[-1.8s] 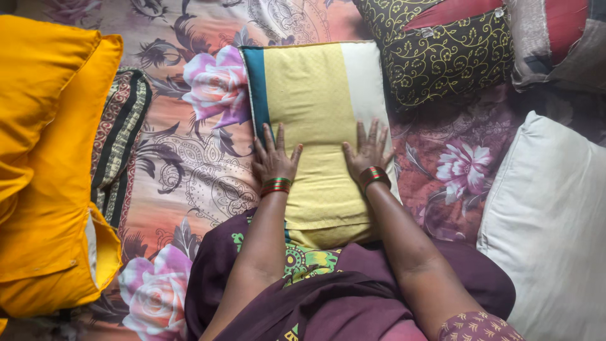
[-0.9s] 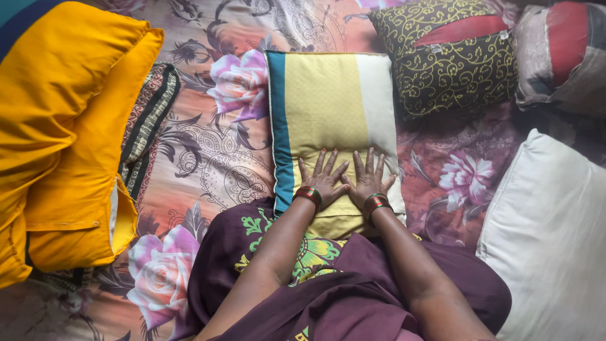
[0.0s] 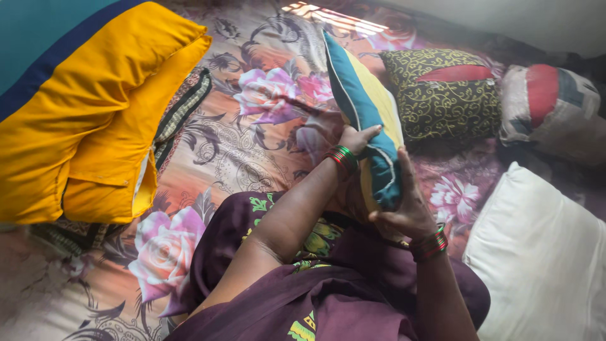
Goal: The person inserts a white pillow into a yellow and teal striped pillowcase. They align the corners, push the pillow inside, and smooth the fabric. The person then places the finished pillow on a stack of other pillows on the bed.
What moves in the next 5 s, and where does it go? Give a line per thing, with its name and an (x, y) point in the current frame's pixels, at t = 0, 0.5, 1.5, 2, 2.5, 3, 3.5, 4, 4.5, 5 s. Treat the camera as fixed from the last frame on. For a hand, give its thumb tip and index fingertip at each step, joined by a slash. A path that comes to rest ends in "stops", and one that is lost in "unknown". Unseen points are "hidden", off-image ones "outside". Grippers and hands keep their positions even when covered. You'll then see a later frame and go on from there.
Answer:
yellow, cream and teal striped pillow: (369, 123) (401, 138) (405, 109) (324, 138) (113, 14) outside outside outside stops
left hand: (379, 126)/(377, 123) (390, 166)/(379, 140) (249, 99)/(275, 86) (251, 104)/(245, 89) (105, 87)/(101, 62) (38, 126)/(14, 104) (63, 109)/(60, 95) (97, 116)/(103, 105) (117, 121)/(121, 107) (126, 123)/(133, 99)
right hand: (377, 211)/(407, 154) (437, 132)/(440, 130) outside (416, 168)/(405, 161) (343, 37)/(320, 23) outside (156, 47)/(149, 3) (127, 89)/(106, 36) (135, 124)/(113, 80) (147, 132)/(129, 103)

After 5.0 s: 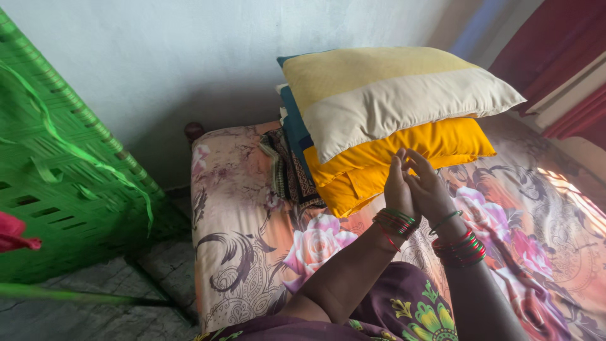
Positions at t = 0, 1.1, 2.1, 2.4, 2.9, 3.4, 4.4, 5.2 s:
left hand: (393, 161)/(406, 151) outside outside outside outside outside (553, 323)/(576, 323) (509, 297)/(524, 296)
right hand: (404, 176)/(408, 153) outside outside outside outside outside outside outside

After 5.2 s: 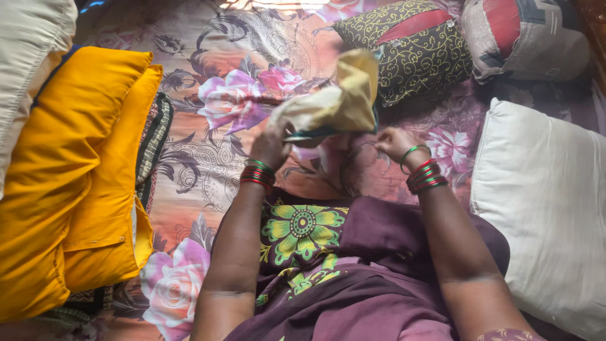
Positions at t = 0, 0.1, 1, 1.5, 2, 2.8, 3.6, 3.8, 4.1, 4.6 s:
yellow, cream and teal striped pillowcase: (336, 102) (336, 113) (357, 116) (394, 112) (376, 122) (413, 151) (301, 74) (301, 97) (307, 92) (314, 96)
left hand: (288, 140)/(291, 129) (319, 155)/(320, 147) (336, 148)/(337, 160) (317, 126)/(324, 118) (380, 141)/(380, 148) (322, 127)/(329, 124) (316, 116)/(322, 99) (362, 162)/(369, 141) (286, 131)/(272, 114) (292, 140)/(278, 138)
right hand: (376, 140)/(380, 134) (373, 156)/(377, 152) (416, 132)/(400, 127) (502, 137)/(488, 124) (385, 168)/(390, 138) (496, 126)/(496, 116) (386, 35)/(412, 6) (369, 114)/(381, 101) (353, 151)/(358, 147) (339, 149)/(339, 147)

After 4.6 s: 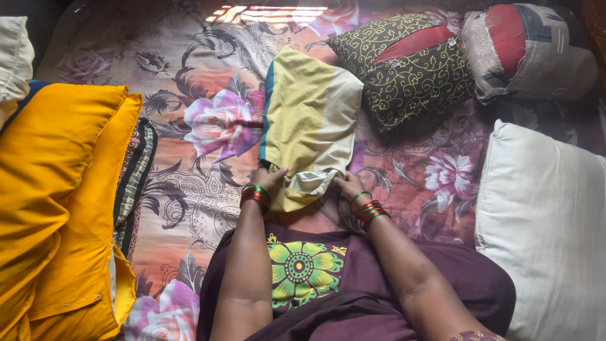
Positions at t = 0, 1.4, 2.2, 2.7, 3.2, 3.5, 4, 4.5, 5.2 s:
yellow, cream and teal striped pillowcase: (308, 128) (287, 119) (294, 125) (293, 130) (297, 133) (308, 135) (302, 130) (300, 128) (300, 115)
left hand: (285, 172)/(270, 167) (271, 162)/(257, 159) (287, 194)/(275, 197) (285, 176)/(285, 169) (279, 174)/(278, 171) (283, 176)/(279, 168) (324, 204)/(327, 192) (292, 166)/(292, 158) (302, 175)/(296, 158)
right hand: (336, 177)/(336, 174) (353, 158)/(356, 133) (376, 179)/(372, 178) (362, 159)/(379, 144) (375, 157)/(371, 146) (392, 153)/(396, 157) (388, 171)/(383, 168) (407, 160)/(412, 150) (414, 151)/(415, 142)

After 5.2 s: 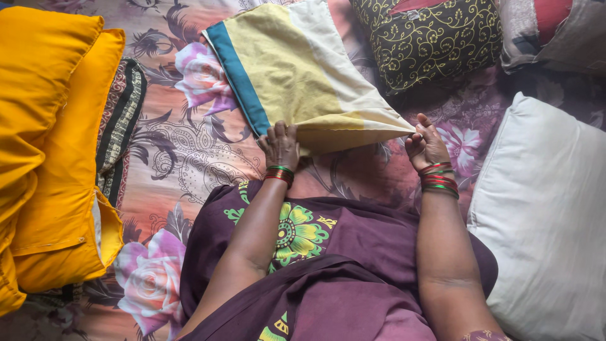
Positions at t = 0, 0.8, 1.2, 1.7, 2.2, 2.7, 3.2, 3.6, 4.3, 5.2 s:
yellow, cream and teal striped pillowcase: (303, 81) (300, 90) (298, 96) (303, 93) (285, 99) (285, 99) (285, 99) (285, 99) (285, 99) (280, 91)
white pillow: (547, 218) (547, 218) (547, 218) (547, 218) (547, 218) (547, 218) outside outside (509, 255) (448, 194)
left hand: (299, 145)/(294, 126) (314, 168)/(316, 163) (299, 182)/(301, 179) (311, 197)/(311, 193) (426, 197)/(439, 179) (495, 206)/(478, 179) (523, 235)/(519, 223) (538, 320)/(525, 310) (397, 279)/(399, 252) (316, 148)/(316, 140)
right hand: (420, 127)/(422, 118) (335, 164)/(337, 152) (336, 177)/(336, 165) (388, 162)/(382, 161) (458, 164)/(464, 151) (582, 241)/outside (598, 252)/outside (565, 240)/(562, 232) (469, 139)/(472, 129) (328, 203)/(312, 176)

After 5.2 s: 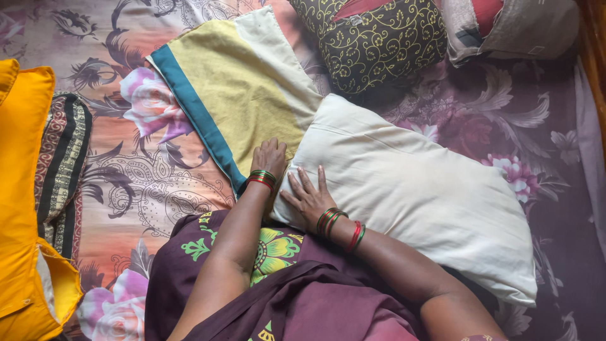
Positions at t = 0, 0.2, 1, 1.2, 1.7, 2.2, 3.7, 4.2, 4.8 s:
yellow, cream and teal striped pillowcase: (241, 104) (240, 103) (246, 118) (248, 119) (249, 114) (249, 112) (246, 88) (246, 90) (246, 83)
white pillow: (407, 194) (407, 190) (426, 203) (424, 202) (418, 196) (396, 185) (382, 178) (370, 181) (369, 177)
left hand: (282, 159)/(282, 151) (289, 150)/(289, 148) (282, 125)/(295, 113) (280, 122)/(296, 102) (292, 107)/(306, 99) (230, 145)/(227, 140) (254, 141)/(248, 132) (249, 145)/(237, 144) (245, 132)/(242, 131)
right hand: (300, 213)/(280, 189) (291, 202)/(279, 182) (403, 174)/(390, 163) (467, 201)/(421, 196) (361, 121)/(350, 109) (292, 145)/(286, 130) (278, 119)/(280, 107) (243, 147)/(252, 128) (263, 184)/(246, 159)

